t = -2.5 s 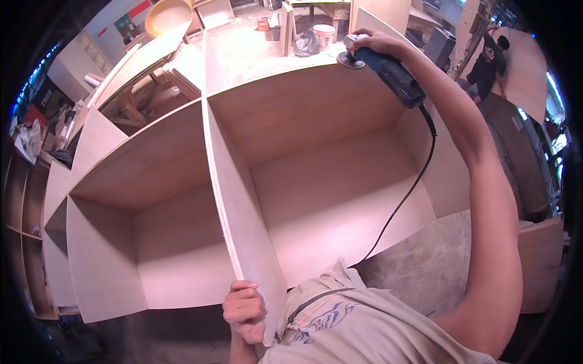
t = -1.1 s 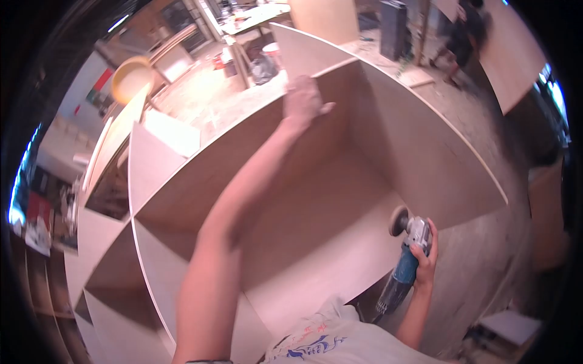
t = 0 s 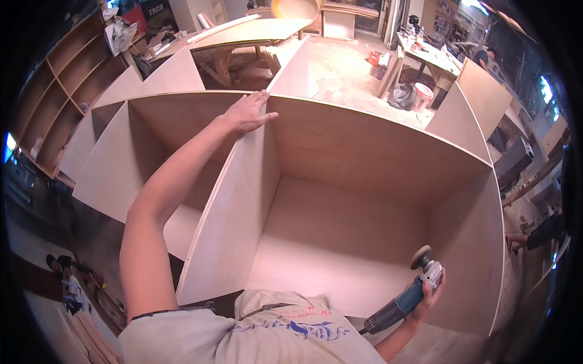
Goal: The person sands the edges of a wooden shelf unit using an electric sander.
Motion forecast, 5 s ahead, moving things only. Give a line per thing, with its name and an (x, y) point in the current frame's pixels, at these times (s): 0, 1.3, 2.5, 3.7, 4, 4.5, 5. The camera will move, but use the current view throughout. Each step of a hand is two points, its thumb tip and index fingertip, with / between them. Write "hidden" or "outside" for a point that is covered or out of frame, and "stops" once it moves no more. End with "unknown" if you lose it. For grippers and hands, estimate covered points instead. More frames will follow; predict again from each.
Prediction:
blue corded electric sander: (407, 298) (403, 294) (150, 346) (169, 277) (234, 155) (298, 62) (227, 133)
left hand: (277, 116)/(265, 91) (262, 122)/(254, 98) (204, 315)/(197, 306) (204, 314)/(194, 291) (203, 315)/(194, 292) (204, 312)/(197, 290) (205, 305)/(199, 282)
right hand: (427, 281)/(444, 267) (419, 275)/(437, 247) (156, 363)/(129, 312) (169, 296)/(145, 242) (220, 169)/(205, 132) (271, 63)/(266, 50) (222, 151)/(199, 125)

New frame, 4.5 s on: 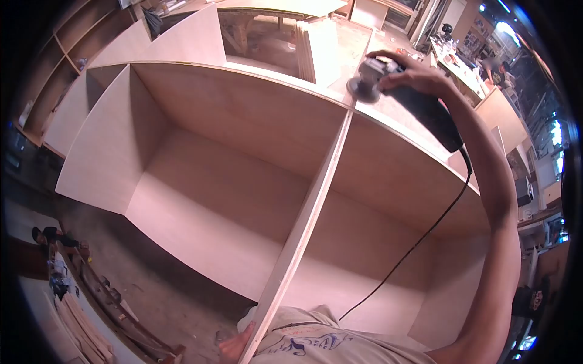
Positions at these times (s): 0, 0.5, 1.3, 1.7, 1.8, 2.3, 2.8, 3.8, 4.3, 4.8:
blue corded electric sander: (410, 98) (388, 227) (408, 91) (453, 100) (469, 119) (434, 305) outside (131, 95) (157, 69) (182, 75)
left hand: (253, 338)/(249, 319) (254, 330)/(250, 311) (256, 316)/(254, 295) (257, 328)/(255, 308) (258, 336)/(255, 318) outside/(206, 363) (193, 351)/(193, 347) (49, 181)/(59, 186) (95, 199)/(90, 200) (103, 203)/(96, 200)
right hand: (383, 86)/(369, 59) (377, 245)/(334, 186) (385, 80)/(368, 54) (437, 65)/(434, 39) (478, 89)/(475, 65) (480, 304)/(478, 271) unknown

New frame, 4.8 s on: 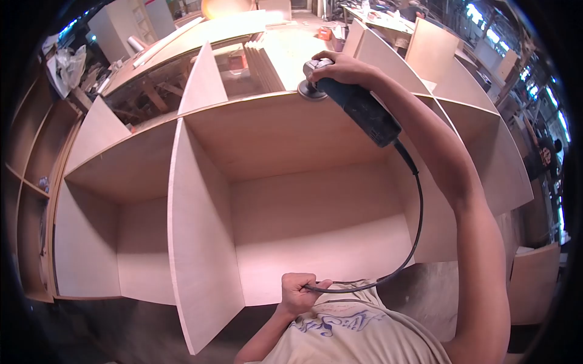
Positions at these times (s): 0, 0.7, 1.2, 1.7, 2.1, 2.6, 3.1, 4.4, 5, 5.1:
blue corded electric sander: (351, 100) (434, 109) (463, 112) (519, 167) (528, 251) (527, 265) (528, 270) (536, 191) (502, 112) (498, 106)
left hand: (331, 280)/(302, 294) (378, 260)/(358, 272) (400, 248)/(389, 253) (421, 140)/(420, 108) (418, 111)/(427, 90) (420, 120)/(432, 97) (425, 116)/(431, 94) (555, 251)/(556, 225) (478, 210)/(469, 198) (479, 209)/(469, 199)
right hand: (314, 80)/(315, 63) (414, 83)/(411, 71) (449, 89)/(447, 81) (528, 142)/(527, 132) (546, 234)/(547, 227) (547, 250)/(551, 242) (548, 253)/(553, 245) (540, 179)/(540, 154) (497, 109)/(484, 87) (494, 106)/(478, 85)

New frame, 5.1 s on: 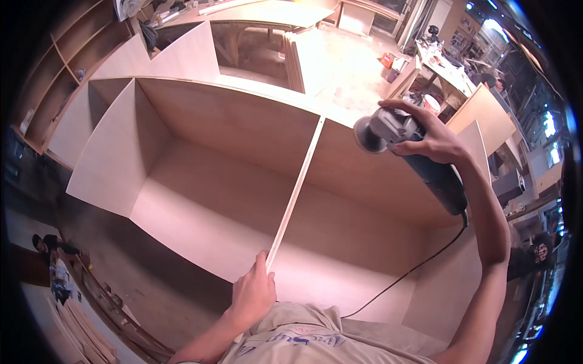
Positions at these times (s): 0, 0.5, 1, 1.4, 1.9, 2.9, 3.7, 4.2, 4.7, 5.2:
blue corded electric sander: (419, 158) (351, 161) (363, 108) (353, 120) (369, 109) (400, 293) outside outside (226, 304) (82, 183)
left hand: (272, 276)/(265, 252) (272, 281)/(265, 261) (274, 281)/(267, 259) (274, 280)/(271, 260) (272, 276)/(271, 257) (286, 276)/(277, 240) (168, 358)/(171, 343) (173, 342)/(178, 327) (100, 244)/(96, 235) (95, 183)/(96, 179)
right hand: (399, 151)/(383, 106) (342, 178)/(309, 140) (352, 108)/(335, 82) (354, 133)/(328, 100) (353, 108)/(341, 85) (427, 279)/(448, 255) outside outside (203, 297)/(248, 261) (75, 182)/(87, 147)

